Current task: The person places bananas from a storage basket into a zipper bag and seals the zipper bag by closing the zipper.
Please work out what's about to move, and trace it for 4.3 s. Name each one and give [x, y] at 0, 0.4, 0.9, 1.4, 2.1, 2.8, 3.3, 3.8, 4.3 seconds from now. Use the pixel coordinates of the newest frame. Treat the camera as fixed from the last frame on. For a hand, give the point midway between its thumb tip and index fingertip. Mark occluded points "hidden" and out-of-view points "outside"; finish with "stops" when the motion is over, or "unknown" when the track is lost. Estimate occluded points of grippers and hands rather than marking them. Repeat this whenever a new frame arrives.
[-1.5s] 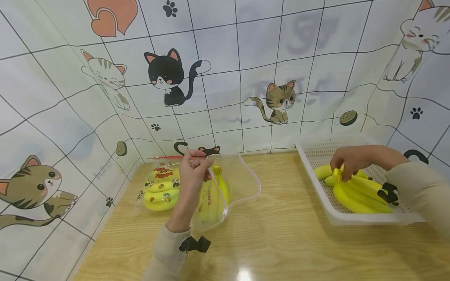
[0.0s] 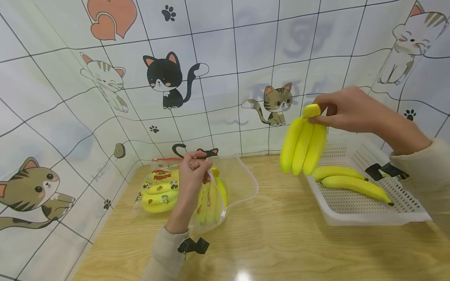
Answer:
bunch of three yellow bananas: [304, 143] [277, 144] [247, 152] [233, 169] [227, 181] [224, 188] [225, 191] [225, 193] [224, 195]
right hand: [313, 120] [291, 119] [264, 130] [248, 149] [243, 164] [234, 173] [228, 175] [228, 172] [224, 181]

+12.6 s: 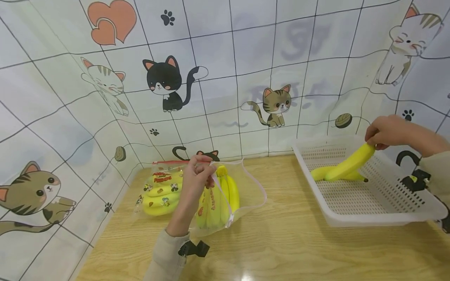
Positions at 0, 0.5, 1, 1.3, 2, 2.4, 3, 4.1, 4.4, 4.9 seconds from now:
single yellow banana: [352, 163] [349, 149] [327, 142] [306, 144] [262, 166] [257, 174] [250, 176] [238, 178] [233, 182] [228, 189]
right hand: [372, 143] [371, 126] [348, 115] [325, 116] [290, 141] [281, 152] [277, 155] [261, 158] [254, 162] [242, 171]

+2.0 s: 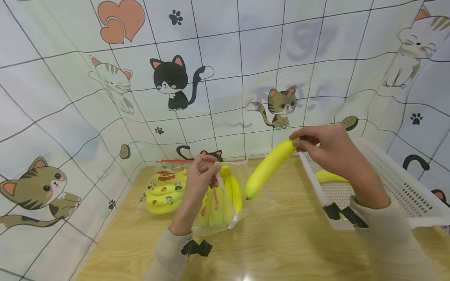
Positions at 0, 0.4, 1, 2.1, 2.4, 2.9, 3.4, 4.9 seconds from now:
single yellow banana: [268, 166] [262, 174] [255, 177] [243, 178] [238, 182] [233, 189] [228, 193] [225, 200]
right hand: [296, 142] [287, 152] [282, 156] [267, 158] [260, 162] [247, 171] [239, 177] [239, 178]

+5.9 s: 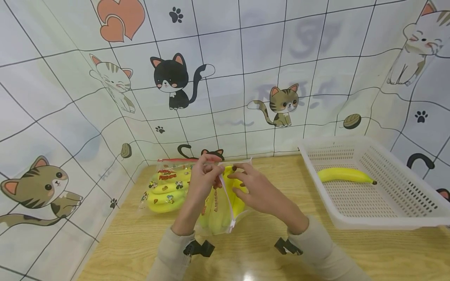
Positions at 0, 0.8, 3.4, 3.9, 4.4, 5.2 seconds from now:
single yellow banana: [345, 174] [345, 174] hidden hidden [346, 163] [324, 135]

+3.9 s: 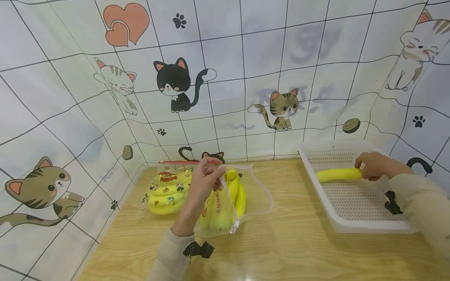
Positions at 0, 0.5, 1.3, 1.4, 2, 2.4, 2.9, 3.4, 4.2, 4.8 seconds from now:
single yellow banana: hidden [345, 167] [324, 138] [318, 135] [288, 136] [271, 148] [251, 168] [242, 180] [237, 187] [232, 191]

